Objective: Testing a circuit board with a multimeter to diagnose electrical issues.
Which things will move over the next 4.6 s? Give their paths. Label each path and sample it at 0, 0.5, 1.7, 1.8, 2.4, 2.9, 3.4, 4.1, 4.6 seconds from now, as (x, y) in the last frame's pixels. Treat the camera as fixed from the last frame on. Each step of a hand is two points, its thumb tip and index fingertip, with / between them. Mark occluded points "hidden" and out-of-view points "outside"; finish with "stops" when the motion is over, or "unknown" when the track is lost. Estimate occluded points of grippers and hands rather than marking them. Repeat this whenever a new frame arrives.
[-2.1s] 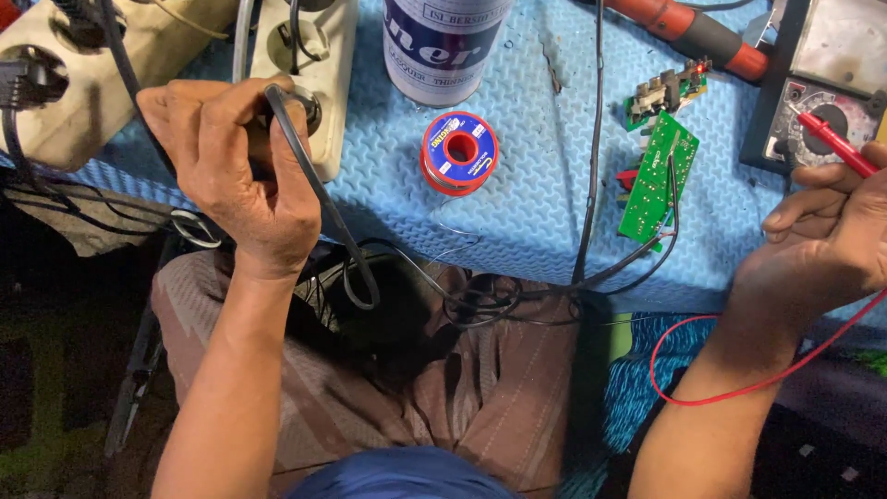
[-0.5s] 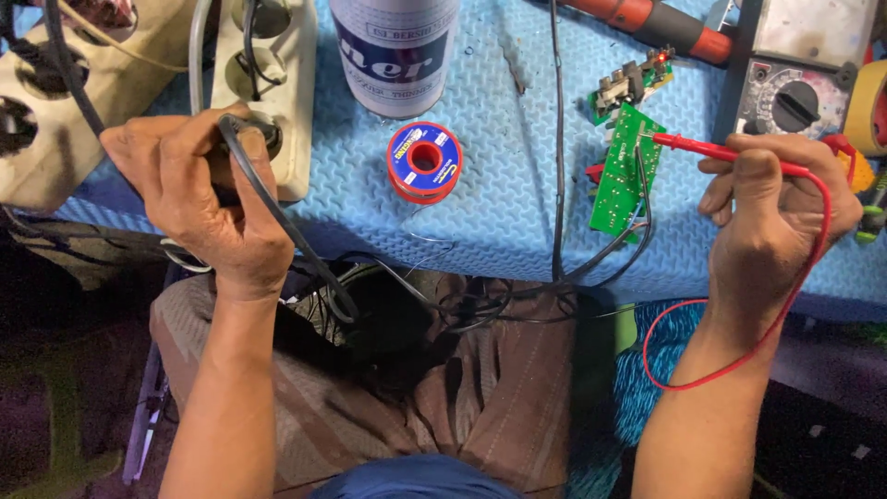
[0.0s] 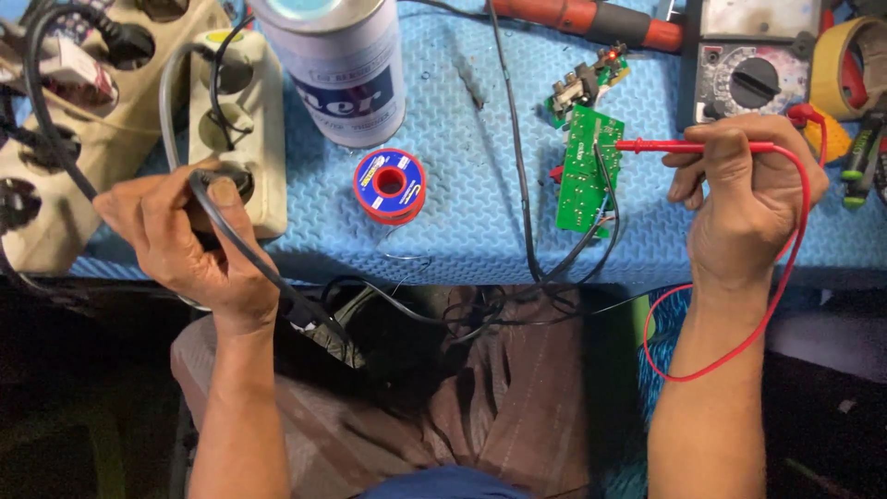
red multimeter test probe: (689, 147) (705, 152) (688, 149) (684, 149) (679, 154) (679, 156) (681, 155) (701, 146) (729, 142)
left hand: (215, 185)/(204, 175) (222, 192)/(213, 186) (228, 192)/(208, 185) (227, 192)/(208, 182) (226, 192)/(209, 184) (229, 193)/(211, 184) (227, 192)/(210, 184) (219, 197)/(215, 188) (218, 197)/(212, 191)
right hand: (724, 127)/(698, 140) (744, 127)/(707, 141) (704, 131)/(686, 136) (699, 131)/(682, 136) (696, 135)/(677, 141) (693, 138)/(676, 143) (693, 139)/(676, 144) (724, 126)/(701, 138) (776, 117)/(740, 136)

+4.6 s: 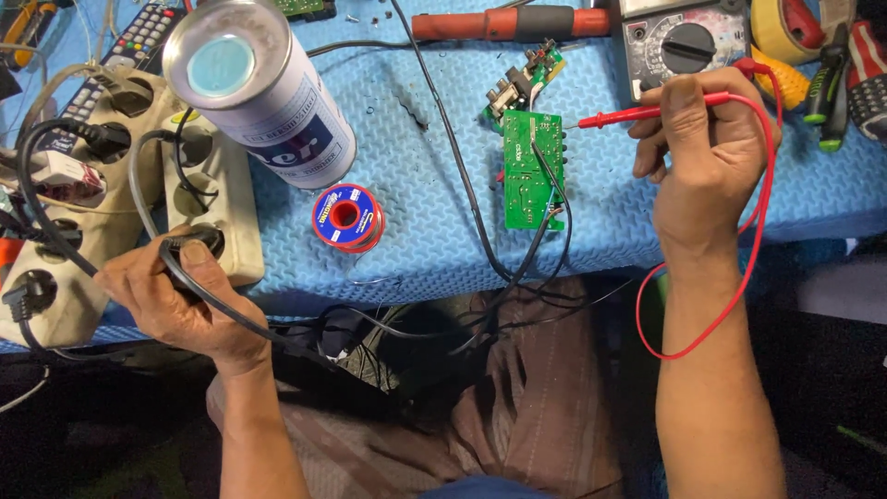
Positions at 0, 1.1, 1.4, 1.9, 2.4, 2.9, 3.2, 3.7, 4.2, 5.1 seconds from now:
red multimeter test probe: (650, 111) (650, 119) (649, 117) (647, 116) (646, 117) (673, 103) (675, 104) (685, 103) (680, 105) (672, 118)
right hand: (683, 79)/(662, 102) (682, 83)/(658, 108) (682, 83)/(658, 106) (681, 83)/(659, 105) (680, 85)/(657, 105) (716, 75)/(692, 98) (714, 80)/(693, 103) (711, 85)/(707, 104) (692, 90)/(702, 107) (684, 107)/(688, 119)

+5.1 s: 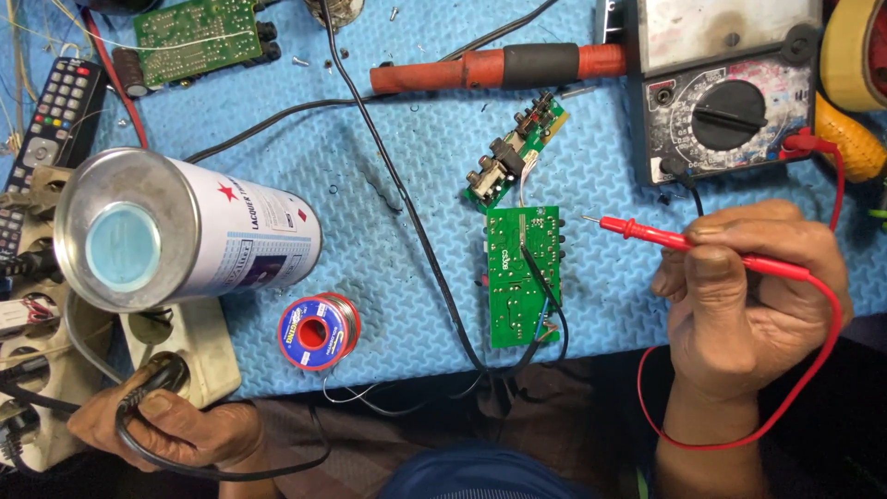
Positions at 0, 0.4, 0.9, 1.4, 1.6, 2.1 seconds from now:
red multimeter test probe: (694, 245) (692, 246) (666, 257) (645, 234) (643, 232) (635, 236)
right hand: (711, 245)/(716, 243) (709, 245)/(712, 243) (691, 266)/(678, 252) (663, 230)/(644, 227) (663, 229)/(643, 228) (648, 238)/(634, 233)

